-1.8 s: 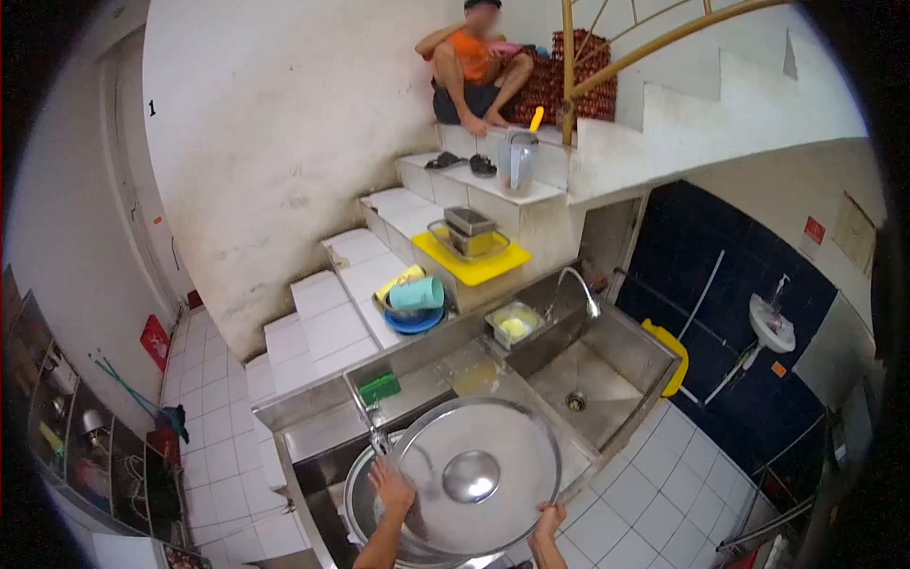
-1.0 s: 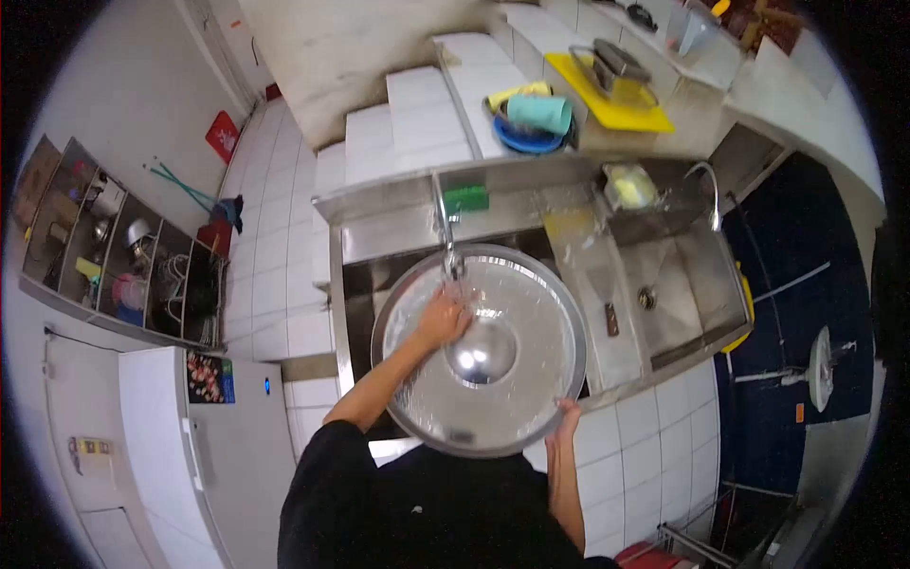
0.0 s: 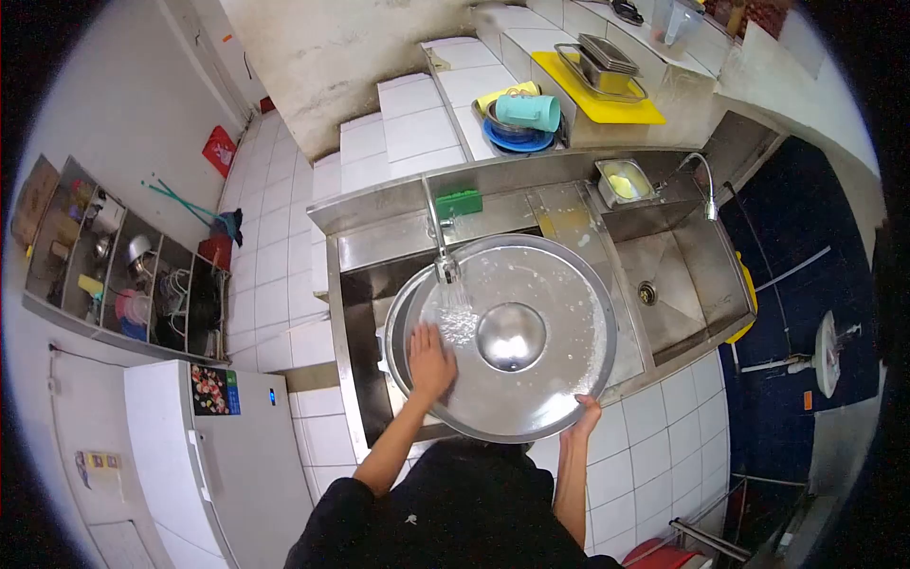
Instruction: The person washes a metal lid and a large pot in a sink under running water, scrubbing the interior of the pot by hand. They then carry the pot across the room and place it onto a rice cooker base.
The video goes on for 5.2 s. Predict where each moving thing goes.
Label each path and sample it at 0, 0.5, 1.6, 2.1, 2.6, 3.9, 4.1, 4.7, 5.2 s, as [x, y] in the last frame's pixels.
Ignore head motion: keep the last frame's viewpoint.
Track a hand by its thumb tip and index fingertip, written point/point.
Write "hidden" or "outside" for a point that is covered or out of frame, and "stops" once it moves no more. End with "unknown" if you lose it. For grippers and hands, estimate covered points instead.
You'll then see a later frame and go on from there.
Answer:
large round metal lid: [510, 339] [463, 340] [479, 350] [523, 328] [492, 344] [486, 343] [486, 340] [450, 344] [438, 348]
left hand: [448, 349]/[434, 327] [558, 325]/[562, 306] [512, 291]/[516, 269] [481, 404]/[485, 382] [516, 289]/[521, 261] [407, 323]/[397, 310] [393, 318]/[383, 317] [365, 375]/[373, 383] [358, 396]/[367, 397]
right hand: [580, 398]/[582, 385] [551, 391]/[546, 386] [570, 390]/[565, 385] [596, 383]/[597, 375] [575, 391]/[575, 388] [578, 387]/[557, 377] [577, 383]/[565, 370] [490, 354]/[500, 331] [477, 334]/[484, 311]

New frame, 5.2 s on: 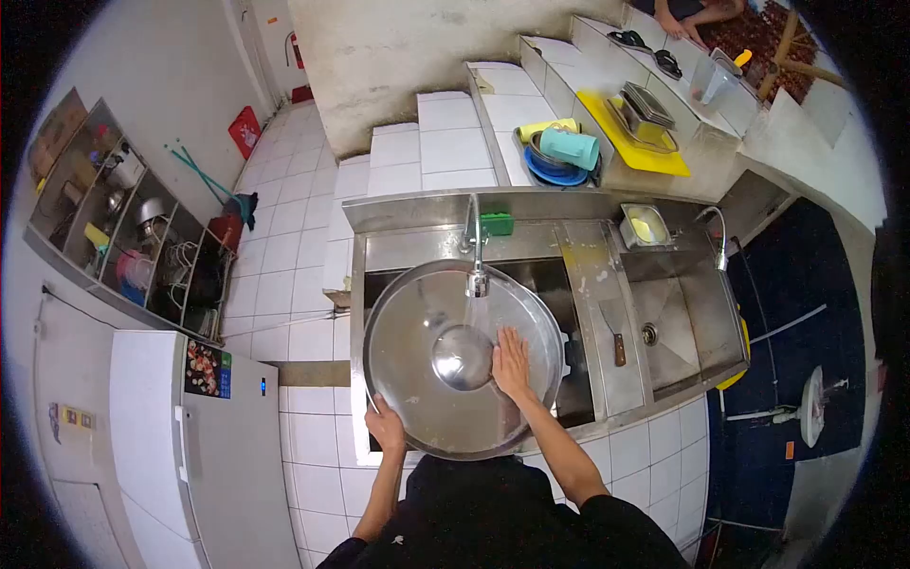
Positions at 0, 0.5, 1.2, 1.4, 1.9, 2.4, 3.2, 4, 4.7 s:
large round metal lid: [462, 358] [458, 358] [454, 356] [451, 349] [471, 343] [462, 355] [450, 367] [454, 356] [495, 357]
left hand: [376, 396]/[383, 398] [370, 394]/[381, 403] [370, 398]/[378, 400] [371, 390]/[381, 394] [395, 383]/[399, 384] [389, 390]/[395, 391] [367, 407]/[378, 413] [376, 393]/[383, 395] [414, 341]/[411, 323]
right hand: [499, 349]/[508, 328] [518, 360]/[531, 341] [520, 346]/[523, 332] [515, 396]/[518, 384] [431, 424]/[424, 424] [531, 399]/[536, 398] [474, 327]/[475, 316] [543, 366]/[539, 367] [546, 430]/[555, 410]

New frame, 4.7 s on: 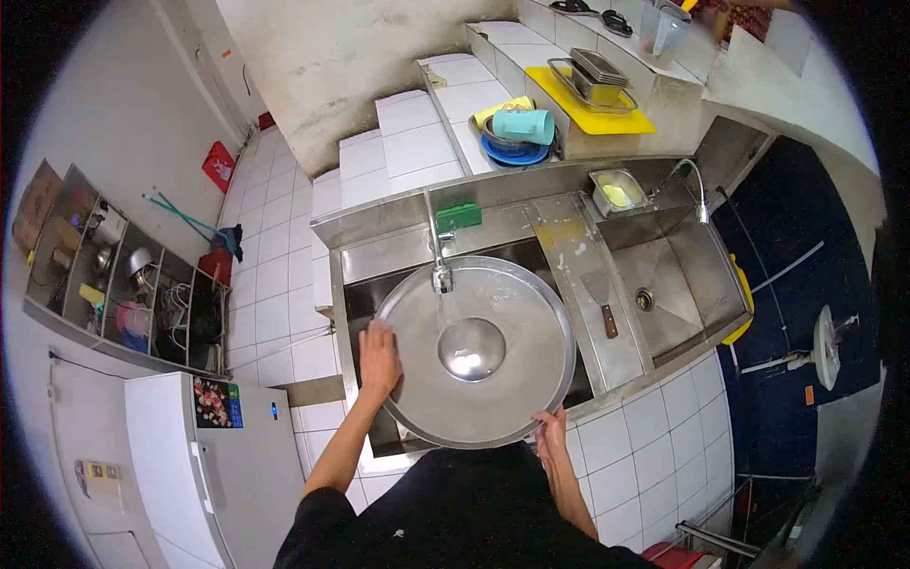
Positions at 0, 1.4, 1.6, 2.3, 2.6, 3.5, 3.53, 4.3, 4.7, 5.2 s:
large round metal lid: [472, 350] [537, 335] [526, 330] [521, 309] [521, 295] [570, 258] [569, 257] [572, 287] [597, 313] [613, 293]
left hand: [390, 345]/[385, 329] [468, 384]/[469, 376] [530, 403]/[540, 385] [448, 332]/[450, 338] [447, 321]/[461, 326] [457, 228]/[460, 214] [456, 228]/[459, 215] [432, 354]/[437, 356] [463, 254]/[459, 229] [462, 234]/[458, 212]
right hand: [535, 416]/[543, 394] [598, 385]/[608, 367] [584, 374]/[594, 357] [587, 366]/[597, 333] [593, 353]/[597, 315] [638, 340]/[646, 304] [637, 344]/[645, 305] [636, 366]/[641, 327] [660, 376]/[676, 354] [669, 362]/[686, 341]

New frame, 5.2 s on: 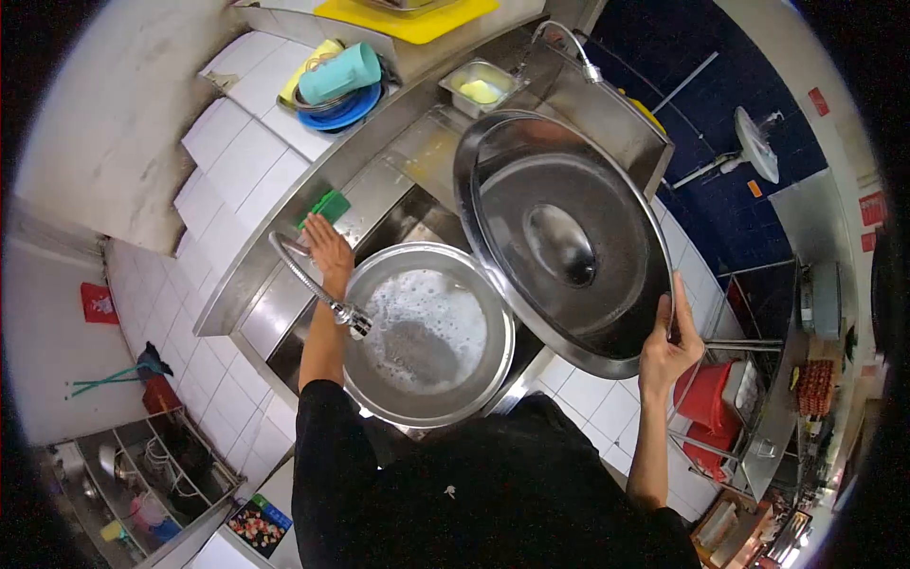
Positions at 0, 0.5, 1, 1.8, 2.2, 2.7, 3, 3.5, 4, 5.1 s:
large round metal lid: [562, 245] [580, 246] [563, 346] [804, 331] [827, 327] [856, 352] [857, 342] [847, 350] [832, 340] [833, 343]
left hand: [338, 235]/[319, 215] [347, 309]/[343, 302] [570, 366]/[545, 328] unknown
right hand: [663, 303]/[677, 275] [685, 315]/[702, 273] [603, 360]/[609, 346] unknown

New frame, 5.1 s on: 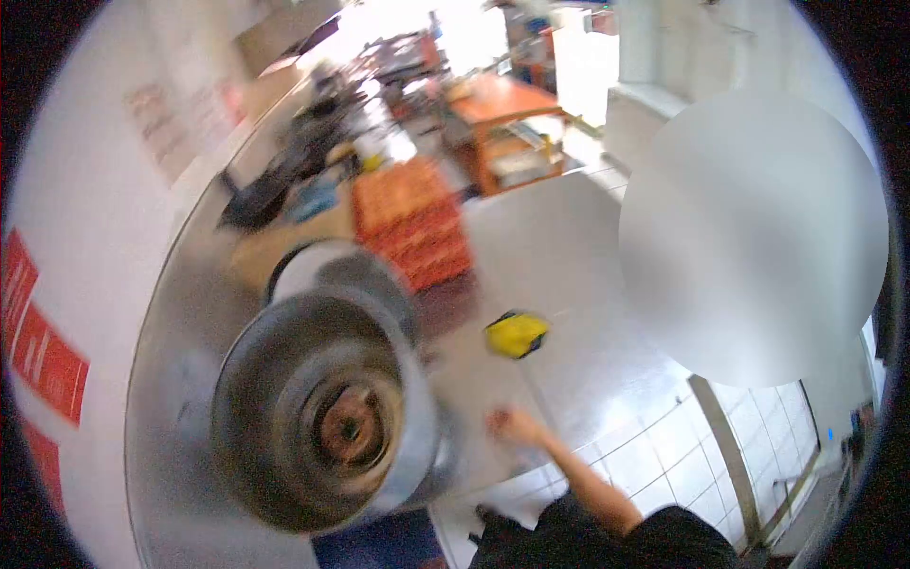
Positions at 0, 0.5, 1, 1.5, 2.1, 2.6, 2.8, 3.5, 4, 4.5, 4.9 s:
left hand: [442, 546]/[439, 546] [717, 341]/[709, 337] [778, 404]/[775, 400] unknown
right hand: [495, 427]/[500, 425] [742, 485]/[741, 491] [679, 553]/[676, 553] [720, 531]/[715, 530] [789, 540]/[789, 537] unknown

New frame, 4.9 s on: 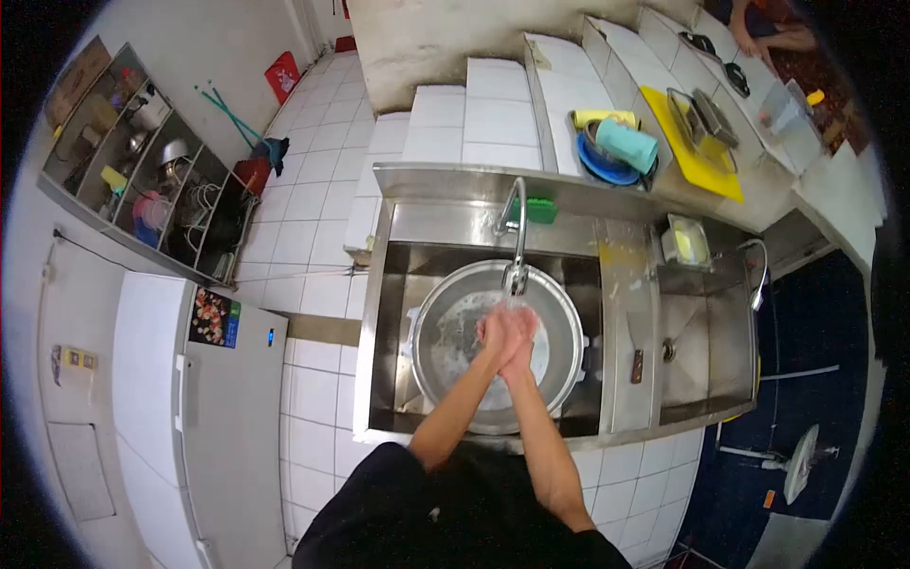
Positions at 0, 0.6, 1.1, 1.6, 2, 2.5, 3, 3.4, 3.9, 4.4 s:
left hand: [497, 301]/[522, 305] [490, 304]/[507, 306] [506, 303]/[522, 315] [507, 310]/[520, 322] [516, 308]/[520, 318] [438, 368]/[441, 358] [512, 332]/[513, 323] [479, 403]/[478, 400] [463, 331]/[463, 318] [520, 332]/[521, 320]
right hand: [518, 320]/[498, 309] [517, 326]/[501, 313] [520, 330]/[504, 326] [526, 353]/[519, 348] [572, 372]/[586, 364] [578, 360]/[582, 361] stops

